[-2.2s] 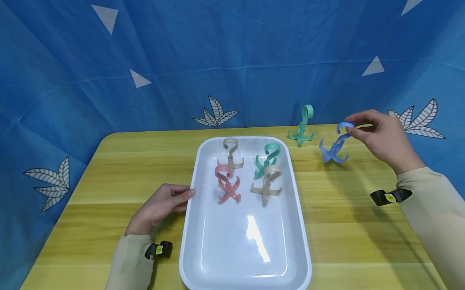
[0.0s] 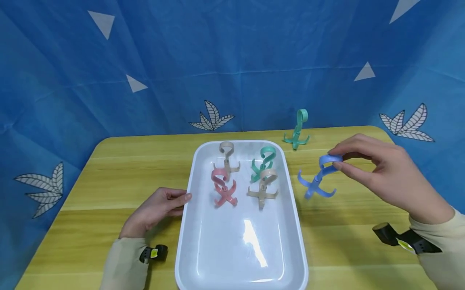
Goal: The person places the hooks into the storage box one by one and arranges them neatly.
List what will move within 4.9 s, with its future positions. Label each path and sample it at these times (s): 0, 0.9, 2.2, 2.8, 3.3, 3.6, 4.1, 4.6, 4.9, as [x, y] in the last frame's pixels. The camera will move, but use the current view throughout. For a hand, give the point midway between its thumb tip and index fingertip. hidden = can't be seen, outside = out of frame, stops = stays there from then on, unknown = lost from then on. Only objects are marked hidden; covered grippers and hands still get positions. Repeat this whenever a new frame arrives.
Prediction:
blue plastic hook: [319, 178] [274, 209] [232, 226] stops
right hand: [332, 162] [278, 197] [229, 214] [239, 208] [264, 181] [282, 160] [306, 131] [307, 114] [306, 112]

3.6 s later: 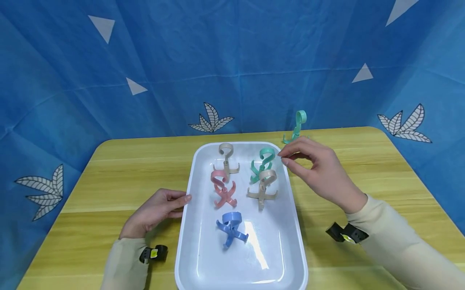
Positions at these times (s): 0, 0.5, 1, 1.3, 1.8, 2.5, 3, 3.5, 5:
green plastic hook: [297, 130] [297, 130] [297, 130] [297, 132] [297, 132] [302, 131] [316, 131] [314, 137] [317, 162]
right hand: [281, 160] [305, 132] [306, 115] [305, 113] [302, 114] [308, 110] [319, 108] [321, 114] [326, 143]

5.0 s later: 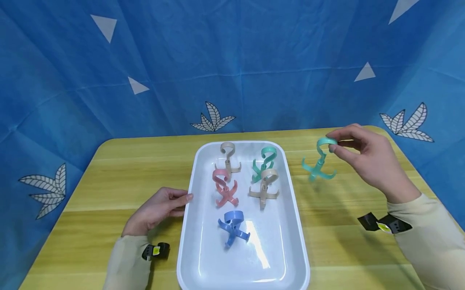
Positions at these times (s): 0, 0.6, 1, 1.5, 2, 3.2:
green plastic hook: [320, 162] [320, 175] [313, 186] [301, 193] [288, 204] [273, 210]
right hand: [328, 142] [329, 156] [322, 167] [310, 177] [294, 189] [280, 200]

